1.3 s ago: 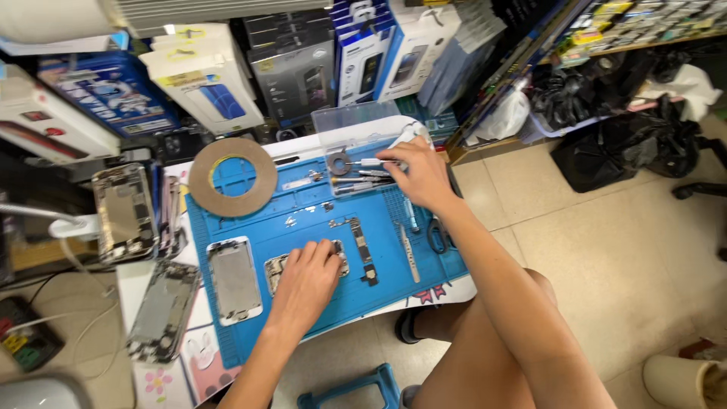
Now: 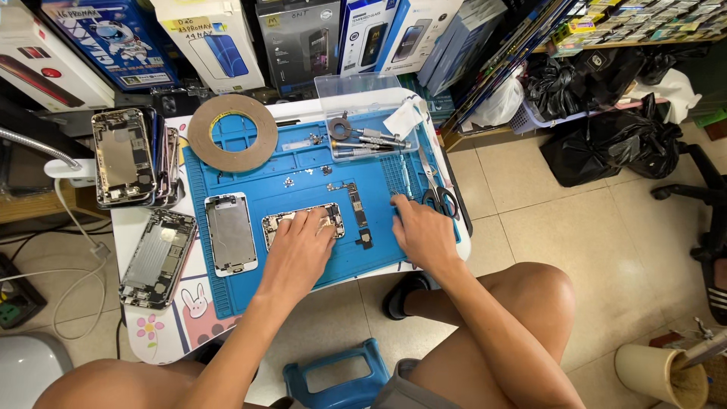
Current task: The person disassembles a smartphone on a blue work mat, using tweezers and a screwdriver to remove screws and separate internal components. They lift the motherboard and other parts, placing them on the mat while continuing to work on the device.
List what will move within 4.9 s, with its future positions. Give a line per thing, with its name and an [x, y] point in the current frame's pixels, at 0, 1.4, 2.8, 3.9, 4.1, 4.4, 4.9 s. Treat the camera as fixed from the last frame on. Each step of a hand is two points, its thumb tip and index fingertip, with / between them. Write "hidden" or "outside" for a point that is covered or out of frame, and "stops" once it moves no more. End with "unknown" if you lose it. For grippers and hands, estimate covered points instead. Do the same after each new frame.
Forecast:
metal tweezers: hidden [405, 218] [352, 220] [342, 227] [341, 226] stops
left hand: [331, 240]/[328, 236] [334, 260]/[331, 239] stops
right hand: [399, 220]/[395, 207] [411, 223]/[408, 214] [342, 224]/[343, 224] [339, 228]/[338, 227] stops

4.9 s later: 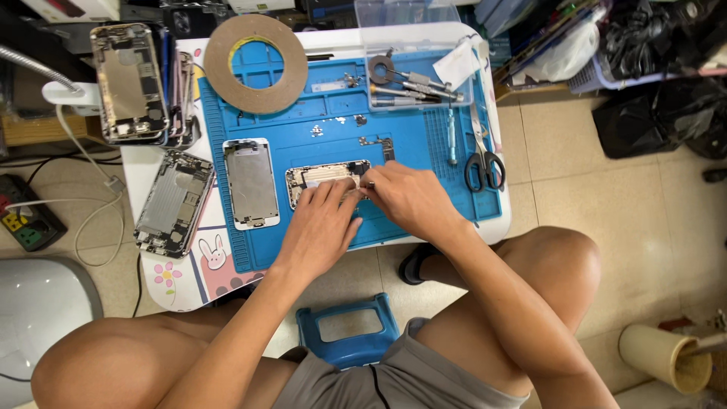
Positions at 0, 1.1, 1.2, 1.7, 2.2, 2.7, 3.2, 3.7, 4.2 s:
metal tweezers: [367, 186] [375, 186] [375, 189] [375, 189] [383, 188] [388, 183] [387, 182] [382, 184] [378, 195]

